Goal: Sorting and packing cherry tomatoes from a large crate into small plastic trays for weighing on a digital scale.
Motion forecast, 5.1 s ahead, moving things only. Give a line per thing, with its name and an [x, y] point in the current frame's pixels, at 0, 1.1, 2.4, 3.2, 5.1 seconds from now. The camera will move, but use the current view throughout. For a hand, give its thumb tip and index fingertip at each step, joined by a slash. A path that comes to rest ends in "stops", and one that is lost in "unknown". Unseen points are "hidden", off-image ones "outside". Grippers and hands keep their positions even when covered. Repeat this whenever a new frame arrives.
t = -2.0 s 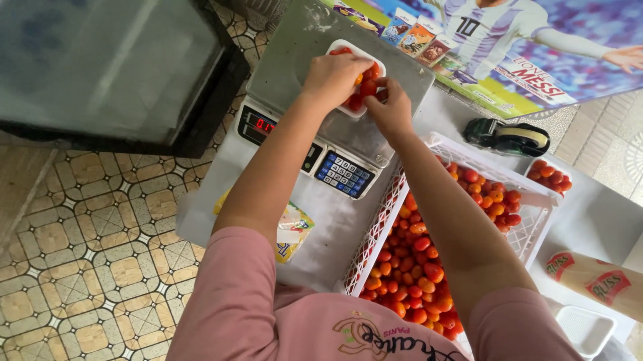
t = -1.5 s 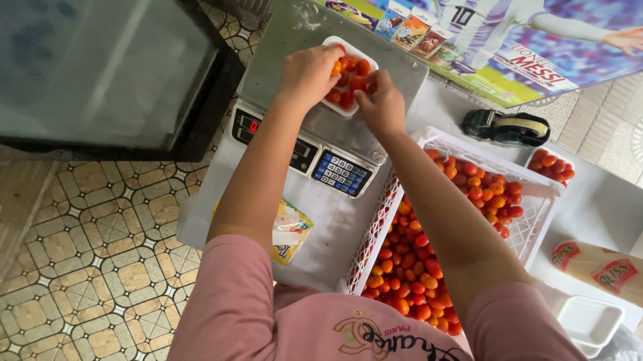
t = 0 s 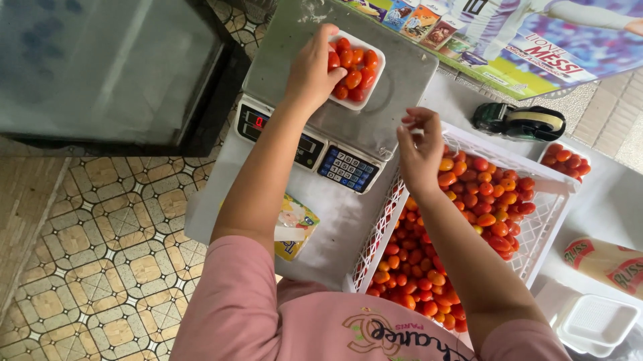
left hand: [340, 71]/[337, 36] [337, 99]/[330, 82] [404, 283]/[408, 282] [404, 282]/[407, 281] [240, 269]/[247, 265]
right hand: [403, 127]/[408, 116] [513, 264]/[531, 261] [502, 297]/[516, 299] [487, 311]/[495, 310] [439, 171]/[449, 152]

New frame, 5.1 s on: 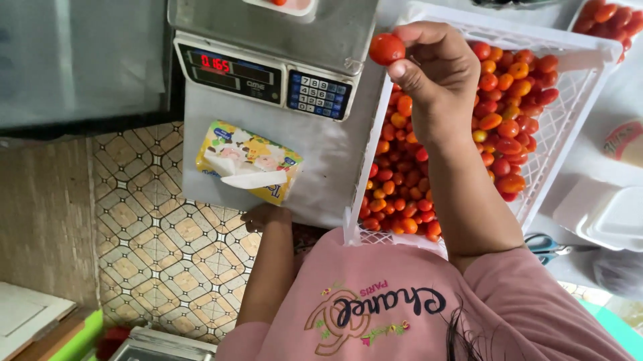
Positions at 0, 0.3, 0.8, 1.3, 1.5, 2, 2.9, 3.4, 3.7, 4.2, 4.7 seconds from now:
round red cherry tomato: [387, 49] [418, 61] [454, 78] [483, 93] [532, 102] [552, 148] hidden hidden hidden hidden hidden
left hand: [245, 219]/[253, 214] [249, 219]/[255, 217] [247, 215]/[253, 213] [247, 196]/[253, 191] [251, 208]/[256, 203] [246, 238]/[253, 241] [289, 231]/[276, 220] [386, 206]/[392, 198] [378, 190]/[384, 184] [338, 183]/[343, 174] [331, 183]/[335, 174]
right hand: [391, 66]/[402, 36] [427, 79]/[432, 44] [458, 102]/[466, 52] [497, 115]/[501, 71] [546, 115]/[550, 98] [542, 151]/[543, 148] [402, 142]/[393, 133] [467, 217]/[470, 190] [493, 185]/[505, 164] [391, 157]/[388, 156] unknown

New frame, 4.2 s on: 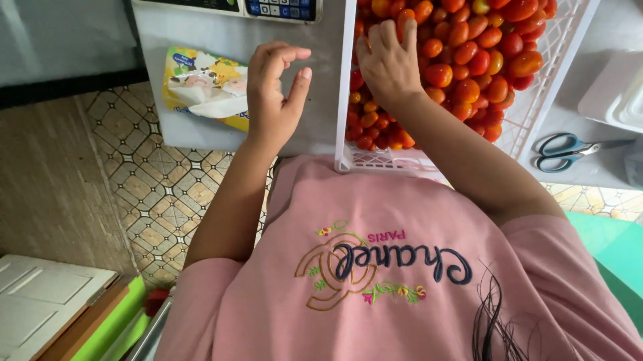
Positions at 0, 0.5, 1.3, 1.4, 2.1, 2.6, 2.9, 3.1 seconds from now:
oval orange-red cherry tomato: hidden hidden hidden hidden [408, 97] [411, 115] [408, 115] [406, 122]
left hand: [304, 67]/[307, 55] [295, 69]/[299, 57] [283, 75]/[285, 63] [285, 75]/[288, 63] [412, 122]/[411, 75] [416, 130]/[413, 84] [416, 134]/[412, 93] [417, 149]/[411, 101]

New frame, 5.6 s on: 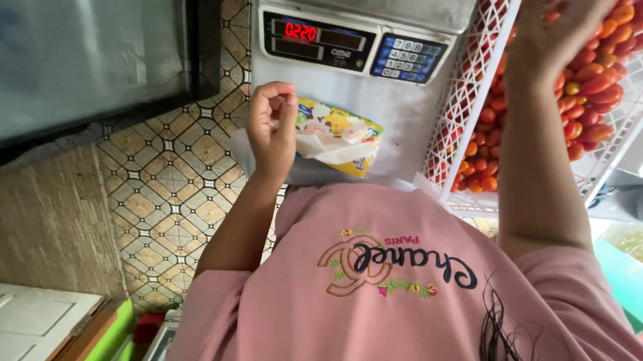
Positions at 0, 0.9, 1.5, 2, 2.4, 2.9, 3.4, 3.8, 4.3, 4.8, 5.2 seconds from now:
oval red cherry tomato: hidden hidden hidden [557, 198] [582, 206] [589, 218] [608, 225] [596, 226] [569, 216] outside outside
left hand: [295, 98]/[296, 92] [459, 190]/[465, 185] [455, 210]/[458, 204] [555, 210]/[542, 187] [585, 221]/[596, 200] [589, 231]/[603, 208] [610, 240]/[626, 215] [605, 248]/[610, 221] [588, 227]/[583, 210] [397, 175]/[395, 166] [337, 162]/[336, 158]
right hand: outside outside [465, 129]/[459, 128] [547, 199]/[575, 187] [571, 220]/[580, 191] [582, 223]/[586, 196] [594, 231]/[614, 201] [583, 230]/[586, 201] [553, 217]/[559, 191] outside outside

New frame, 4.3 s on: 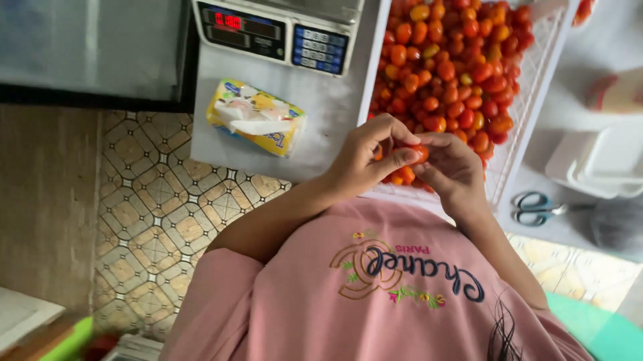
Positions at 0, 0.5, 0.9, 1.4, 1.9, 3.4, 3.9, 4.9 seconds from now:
oval red cherry tomato: [414, 153] outside outside outside outside hidden hidden hidden
left hand: [417, 151]/[416, 138] [284, 128]/[284, 121] [239, 119]/[241, 117] [239, 116]/[242, 114] [243, 120]/[243, 117] [261, 110]/[260, 106] [302, 120]/[301, 118] [427, 139]/[424, 106]
right hand: [413, 165]/[417, 139] outside outside outside outside [441, 18]/[441, 11] [401, 86]/[399, 92] [440, 124]/[421, 129]

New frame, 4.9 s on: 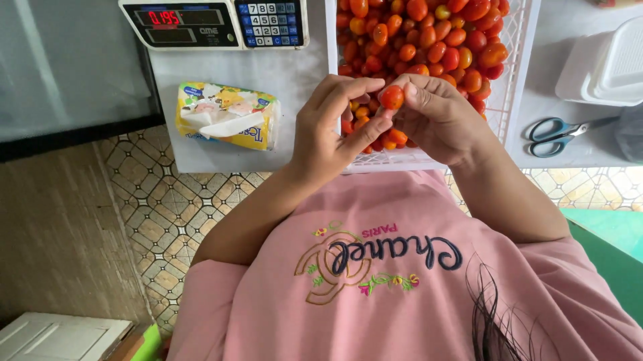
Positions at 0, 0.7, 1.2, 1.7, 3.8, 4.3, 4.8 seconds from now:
orange cherry tomato: [392, 97] [393, 116] [396, 126] [397, 135] hidden hidden hidden
left hand: [391, 116]/[379, 79] [386, 133]/[386, 102] [388, 133]/[387, 109] [385, 138]/[382, 118] [258, 115]/[266, 113] [251, 122]/[259, 120] [264, 116]/[271, 116]
right hand: [408, 89]/[390, 98] [394, 135]/[413, 93] [400, 144]/[409, 103] [408, 145]/[413, 129] unknown

